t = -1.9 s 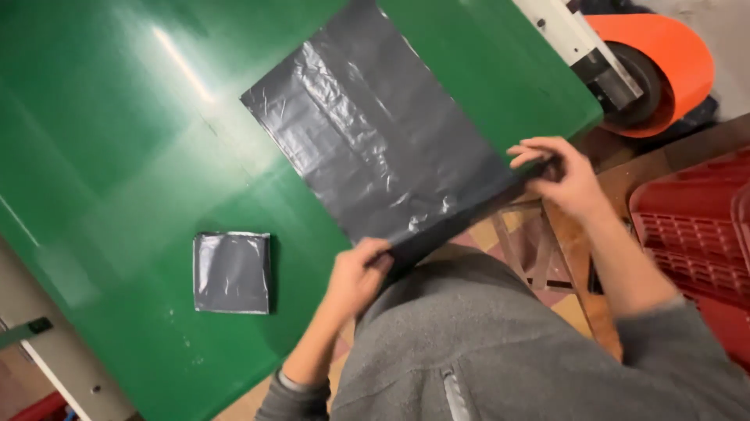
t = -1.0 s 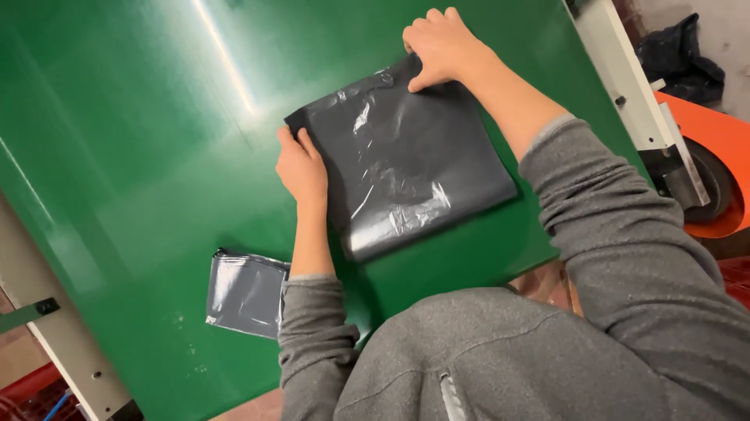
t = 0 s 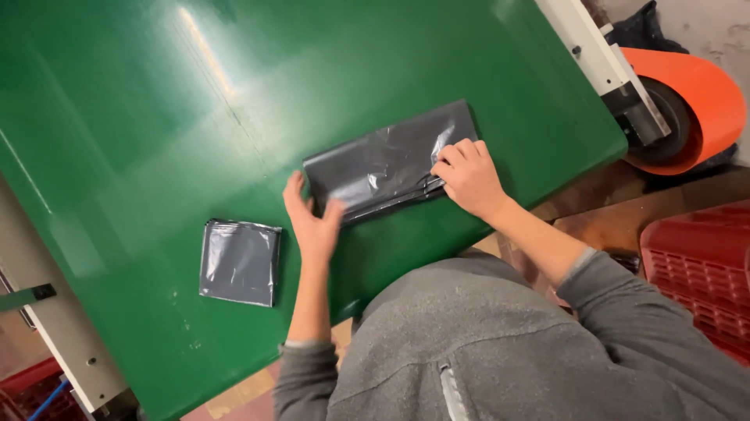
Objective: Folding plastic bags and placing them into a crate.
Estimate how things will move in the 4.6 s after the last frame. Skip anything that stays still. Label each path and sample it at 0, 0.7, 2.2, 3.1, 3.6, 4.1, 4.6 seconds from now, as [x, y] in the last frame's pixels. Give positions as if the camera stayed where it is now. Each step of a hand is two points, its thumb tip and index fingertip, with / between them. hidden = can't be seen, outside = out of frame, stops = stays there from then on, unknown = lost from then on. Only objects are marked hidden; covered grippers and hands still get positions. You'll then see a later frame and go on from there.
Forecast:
dark gray plastic bag: [390, 164] [428, 180] [215, 317] outside outside outside outside
dark gray plastic bag: [240, 263] [240, 263] [246, 302] hidden hidden hidden hidden
left hand: [318, 188]/[293, 170] [380, 159]/[382, 181] [195, 306]/[174, 300] outside outside outside outside/[113, 419]
right hand: [444, 176]/[439, 171] [454, 208]/[446, 204] [234, 307]/[211, 270] outside outside outside [248, 385]/[248, 355]

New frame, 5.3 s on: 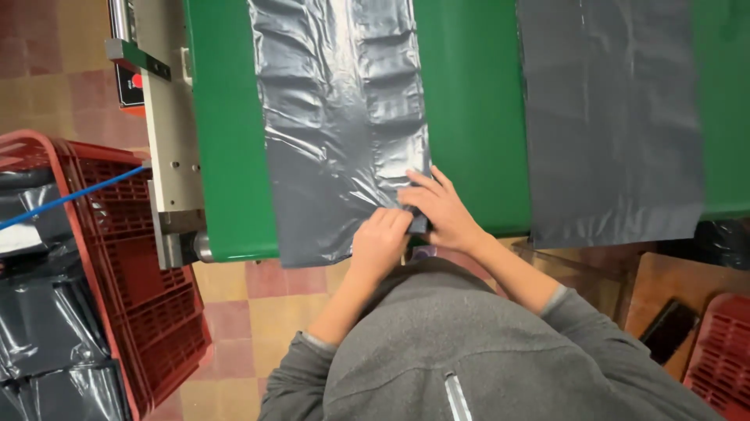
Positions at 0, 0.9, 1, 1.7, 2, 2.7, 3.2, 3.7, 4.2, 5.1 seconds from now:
dark gray plastic bag: [346, 123] [387, 93] [384, 95] [372, 110] [373, 111] [432, 145] [492, 153] [501, 140] stops
dark gray plastic bag: [612, 117] [612, 117] [612, 117] [612, 117] [612, 117] [612, 117] [612, 117] [670, 103] [595, 136] [591, 136]
left hand: [402, 232]/[404, 220] [314, 29]/[304, 25] [314, 35]/[304, 31] [276, 80]/[328, 84] [288, 105]/[280, 90] [392, 117]/[389, 143] [479, 161]/[473, 137] [624, 230]/[645, 219] [552, 92]/[544, 91] [565, 115]/[565, 110]
right hand: [422, 221]/[402, 200] [437, 33]/[452, 15] [425, 19]/outside [415, 68]/[414, 53] [420, 145]/[417, 140] [439, 182]/[434, 171] [513, 255]/[499, 250] [630, 256]/[629, 239] [716, 90]/[723, 62] [640, 68]/[646, 51]

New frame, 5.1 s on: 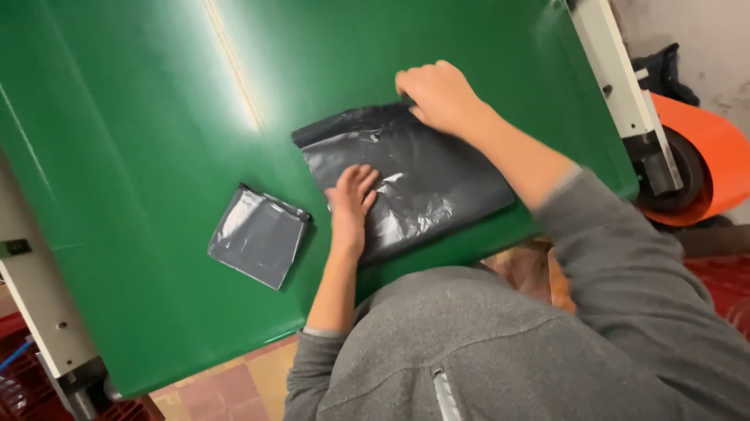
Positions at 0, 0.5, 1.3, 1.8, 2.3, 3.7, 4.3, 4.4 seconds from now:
dark gray plastic bag: [259, 236] [259, 236] [259, 236] [259, 236] [282, 268] hidden hidden hidden
dark gray plastic bag: [404, 178] [421, 170] [457, 181] [465, 202] [304, 218] outside outside outside
left hand: [350, 183]/[362, 167] [379, 217]/[328, 193] [418, 149]/[422, 184] [425, 208]/[412, 204] [264, 211]/[246, 209] outside outside outside
right hand: [412, 110]/[407, 94] [481, 187]/[475, 184] [482, 209]/[475, 211] [468, 220]/[470, 206] [312, 245]/[319, 216] outside outside outside

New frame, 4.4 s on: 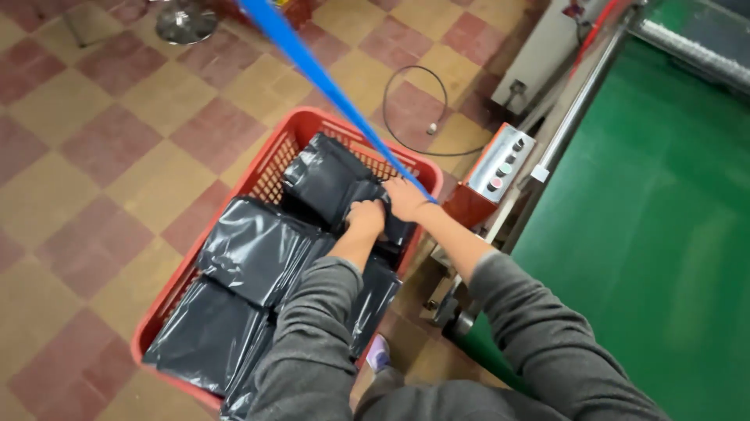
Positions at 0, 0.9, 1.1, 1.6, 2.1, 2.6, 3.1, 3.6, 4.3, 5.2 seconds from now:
dark gray plastic bag: [384, 213] [435, 251] [435, 251] [435, 251] [435, 251] [435, 251] hidden hidden hidden hidden
dark gray plastic bag: hidden outside outside outside outside outside [682, 355] [680, 351] [701, 382] [673, 403]
left hand: [386, 242]/[378, 208] outside outside outside/[742, 420] outside outside [710, 283]/[699, 275] outside outside/[745, 374] outside
right hand: [394, 200]/[384, 186] outside outside outside outside outside outside outside outside outside

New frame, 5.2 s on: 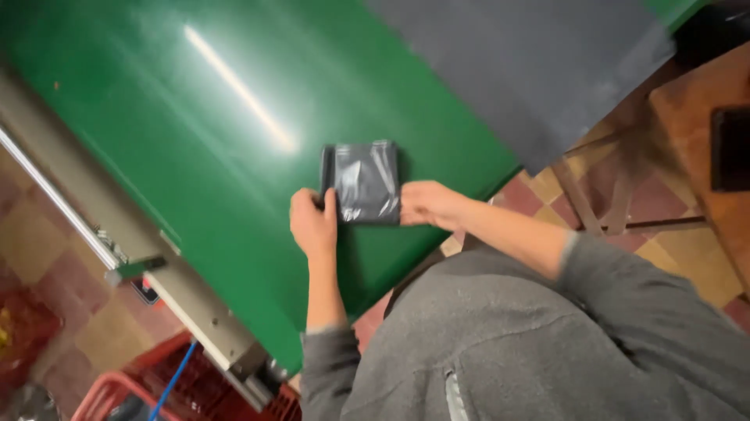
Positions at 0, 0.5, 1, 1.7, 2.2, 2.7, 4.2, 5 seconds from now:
dark gray plastic bag: [362, 182] [352, 196] [352, 196] [352, 196] [352, 196] [352, 196] [352, 196] [370, 179]
dark gray plastic bag: [539, 64] outside outside [407, 3] [399, 2] outside [521, 31] [347, 179]
left hand: [332, 191]/[318, 202] [559, 116]/[571, 86] [449, 44]/[446, 41] [330, 27]/[332, 23] [320, 13]/[315, 24] [330, 26]/[360, 16] [493, 28]/[471, 31] [327, 168]/[310, 177]
right hand: [401, 198]/[394, 201] [584, 125]/[566, 112] outside outside outside outside [546, 43]/[535, 43] [368, 165]/[360, 145]

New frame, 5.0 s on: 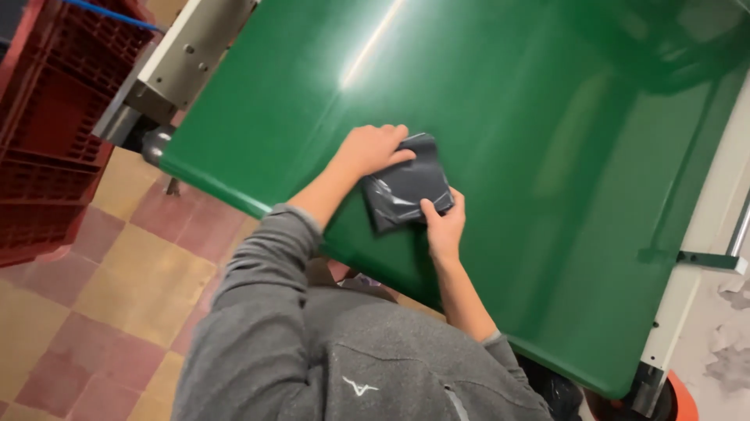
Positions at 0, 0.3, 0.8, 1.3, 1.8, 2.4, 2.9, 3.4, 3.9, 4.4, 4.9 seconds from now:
dark gray plastic bag: [398, 199] [409, 209] hidden hidden hidden hidden hidden hidden hidden hidden hidden
dark gray plastic bag: [407, 181] [401, 191] [240, 183] outside [33, 9] outside stops
dark gray plastic bag: hidden hidden hidden hidden outside outside [330, 100] [309, 133] [339, 113] [351, 118] [346, 107]
left hand: [413, 156]/[397, 137] [415, 174]/[403, 148] [240, 153]/[234, 137] outside outside [136, 178]/[131, 160] [312, 237]/[328, 187] [284, 245]/[301, 235] [283, 57]/[281, 54] [333, 36]/[330, 32] [318, 68]/[336, 83]
right hand: [424, 200]/[441, 186] [417, 209]/[441, 192] [285, 165]/[286, 140] outside outside [199, 173]/[197, 142] [381, 227]/[391, 209] [325, 246]/[325, 239] [396, 160]/[413, 150] [406, 95]/[433, 75] [396, 97]/[403, 84]

